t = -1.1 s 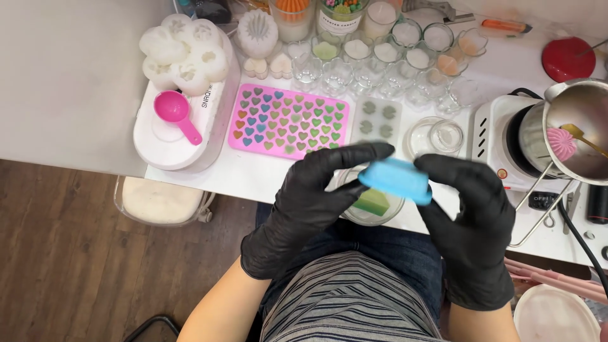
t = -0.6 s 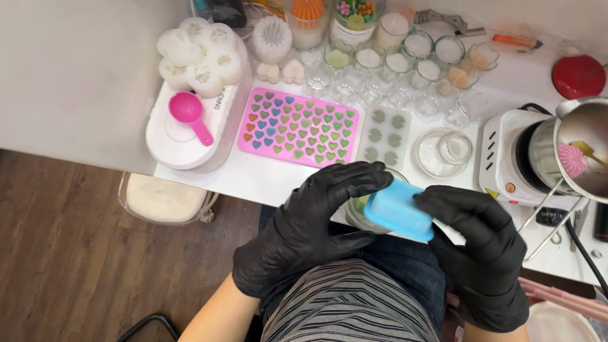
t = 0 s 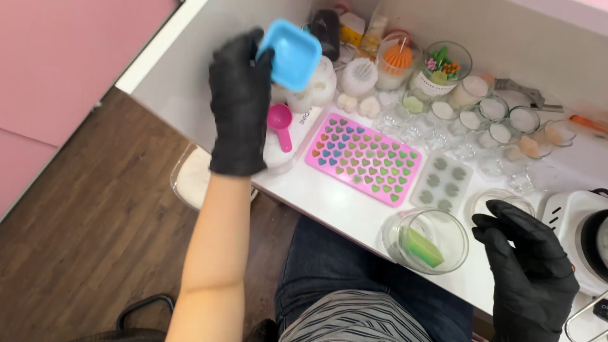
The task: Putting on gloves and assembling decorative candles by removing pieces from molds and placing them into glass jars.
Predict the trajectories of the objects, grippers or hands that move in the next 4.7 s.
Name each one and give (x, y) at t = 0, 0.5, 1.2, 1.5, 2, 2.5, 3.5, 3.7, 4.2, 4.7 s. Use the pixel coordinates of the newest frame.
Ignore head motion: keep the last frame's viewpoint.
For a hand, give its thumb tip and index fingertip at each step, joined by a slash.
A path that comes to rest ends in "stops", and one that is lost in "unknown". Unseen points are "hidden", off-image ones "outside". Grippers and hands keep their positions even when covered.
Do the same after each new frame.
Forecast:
pink silicone heart mold tray: (363, 159) (363, 159) (366, 143) (364, 145) (352, 183) (348, 190) (348, 190) (347, 190) (349, 193) (348, 185)
clear glass jar with green wax block: (427, 241) (427, 241) (429, 228) (444, 231) (453, 237) stops
small green wax heart: (394, 198) (394, 198) (405, 174) (402, 179) (371, 233) (364, 246) (369, 247) (366, 249) (369, 254) (372, 259)
small green wax heart: (398, 189) (398, 189) (407, 168) (403, 171) (378, 225) (372, 238) (377, 237) (373, 238) (379, 241) (371, 232)
left hand: (269, 55)/(260, 34) (342, 131)/(324, 109) (388, 177)/(390, 187) (383, 176)/(388, 181) (353, 223)/(353, 219) (354, 239)/(354, 244) (357, 241)/(353, 241) (356, 249)/(348, 241) (358, 251)/(355, 245) (353, 235)/(352, 235)
right hand: (489, 237)/(502, 211) (496, 249)/(505, 233) (399, 256)/(441, 245) (416, 255)/(456, 246) (378, 275)/(378, 258) (373, 250)/(366, 251) (381, 251)/(372, 254) (377, 265)/(372, 256) (367, 257)/(369, 258) (368, 268)/(366, 249)

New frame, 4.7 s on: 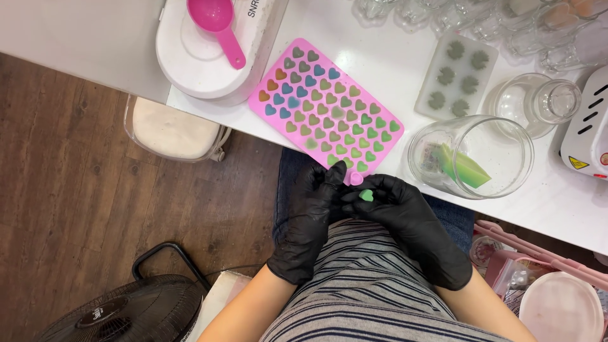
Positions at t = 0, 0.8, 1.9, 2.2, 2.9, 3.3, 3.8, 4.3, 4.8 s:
small green wax heart: (367, 196) hidden hidden hidden hidden hidden (386, 188) (385, 194) (560, 162)
small green wax heart: (362, 166) (360, 166) (361, 169) (363, 170) (362, 169) (364, 169) (367, 169) (373, 187) (533, 170)
left hand: (341, 173)/(340, 173) (348, 172)/(344, 167) (347, 171)/(346, 170) (350, 172)/(348, 171) (344, 171)/(345, 163) (345, 172)/(340, 172) (352, 172)/(348, 160) (350, 169)/(344, 161) (338, 171)/(351, 161)
right hand: (363, 207)/(359, 185) (382, 187)/(373, 182) (381, 180)/(374, 181) (377, 179)/(375, 182) (373, 172)/(365, 170) (376, 176)/(373, 180) (398, 161)/(374, 166) (386, 182)/(366, 178) outside/(542, 123)

